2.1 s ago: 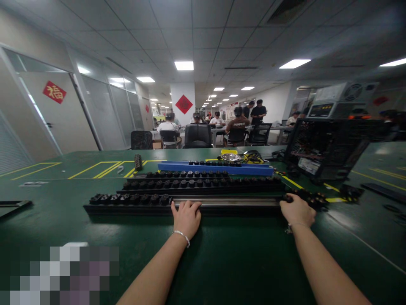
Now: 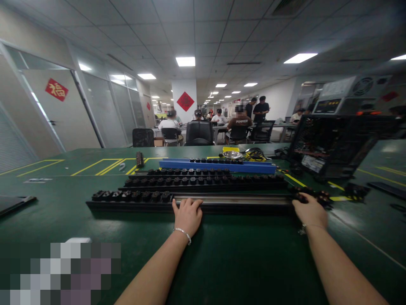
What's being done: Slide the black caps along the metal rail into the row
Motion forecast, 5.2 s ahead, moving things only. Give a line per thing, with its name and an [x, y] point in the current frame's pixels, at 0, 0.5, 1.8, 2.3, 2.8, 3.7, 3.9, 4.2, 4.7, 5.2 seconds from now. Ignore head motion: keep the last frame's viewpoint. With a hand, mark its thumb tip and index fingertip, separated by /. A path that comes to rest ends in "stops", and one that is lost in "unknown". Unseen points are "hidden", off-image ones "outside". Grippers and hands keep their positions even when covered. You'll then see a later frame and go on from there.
black cap: [303, 199] [304, 199] [316, 202] hidden hidden [332, 213] stops
black cap: [166, 197] [166, 197] [166, 197] [166, 197] [166, 197] [167, 195] [168, 195] [168, 194] [172, 195] [177, 195]
right hand: [294, 200]/[299, 195] [296, 200]/[301, 195] [307, 200]/[315, 196] unknown

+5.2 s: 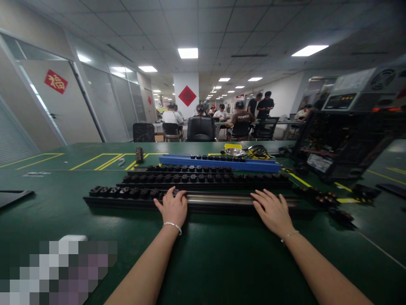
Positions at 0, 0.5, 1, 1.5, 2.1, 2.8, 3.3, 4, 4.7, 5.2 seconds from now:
black cap: [176, 193] [179, 194] [182, 194] [183, 194] [184, 194] [187, 192] [189, 192] [191, 193] [195, 194] [195, 192]
left hand: [182, 197]/[185, 193] [182, 197]/[174, 186] [183, 197]/[179, 189] [184, 196]/[181, 189] [185, 195]/[181, 189] [188, 195]/[185, 188] [190, 195]/[187, 188] [190, 196]/[188, 191] [191, 196]/[192, 192] [191, 196]/[193, 192]
right hand: [255, 202]/[250, 195] [252, 208]/[249, 201] [253, 208]/[251, 205] [252, 208]/[251, 205] [252, 207]/[252, 204] stops

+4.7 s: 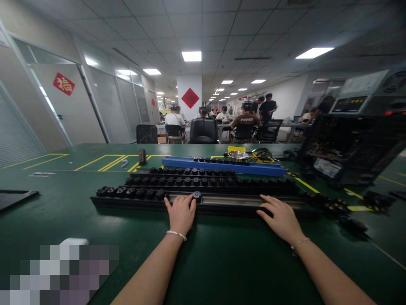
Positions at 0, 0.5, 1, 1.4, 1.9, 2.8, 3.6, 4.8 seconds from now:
black cap: [197, 197] [198, 195] [199, 196] [200, 196] [201, 196] [206, 197] [211, 197] [218, 198]
left hand: [194, 199]/[195, 195] [194, 199]/[195, 195] [194, 199]/[196, 196] [195, 200]/[198, 197] [196, 201]/[199, 196] [201, 202]/[202, 196] [203, 210]/[205, 197] [201, 212]/[205, 197]
right hand: [258, 209]/[258, 208] [257, 209]/[258, 208] [257, 209]/[259, 208] [257, 210]/[260, 210] [258, 210]/[260, 210] [228, 205]/[225, 197] [210, 200]/[211, 192] [216, 198]/[218, 194]

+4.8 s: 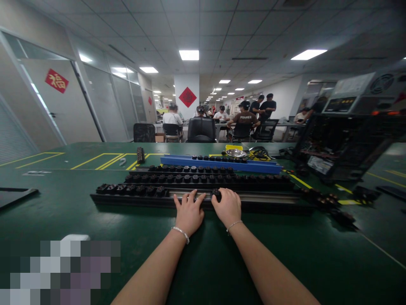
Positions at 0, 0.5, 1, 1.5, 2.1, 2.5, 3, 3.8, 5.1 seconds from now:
black cap: [217, 195] [218, 195] [221, 194] [221, 194] [223, 194] [225, 194] [227, 194] [230, 194] [236, 192]
right hand: [215, 195]/[217, 191] [215, 195]/[218, 191] [218, 195]/[221, 194] [218, 194]/[221, 188] [220, 195]/[222, 190] [222, 195]/[224, 190] [224, 195]/[226, 191] [228, 195]/[229, 189] [235, 196]/[235, 187]

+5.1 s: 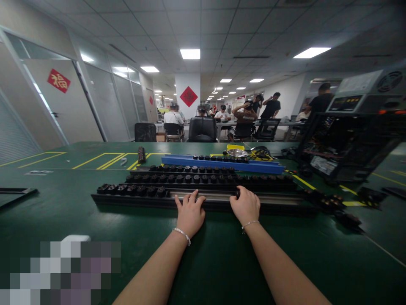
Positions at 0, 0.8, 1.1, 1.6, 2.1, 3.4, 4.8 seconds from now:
black cap: [238, 193] [243, 194] [245, 194] [249, 194] [251, 193] [257, 194] [264, 196]
right hand: [236, 197]/[237, 188] [240, 196]/[243, 186] [242, 197]/[245, 187] [246, 197]/[249, 187] [248, 197]/[250, 188] [254, 197]/[255, 189] [260, 197]/[262, 196]

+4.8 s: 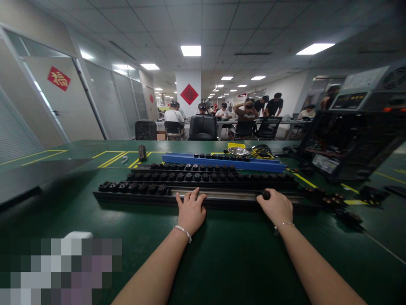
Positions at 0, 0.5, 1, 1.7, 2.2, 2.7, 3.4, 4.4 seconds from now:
black cap: [266, 195] [268, 195] [270, 194] [274, 195] [276, 195] [278, 196] [280, 195] [284, 195]
right hand: [261, 195]/[263, 194] [264, 196]/[264, 195] [265, 195]/[268, 193] [268, 196]/[272, 191] [271, 196]/[275, 191] [272, 196]/[276, 193] [275, 196]/[280, 190] [278, 196]/[283, 191]

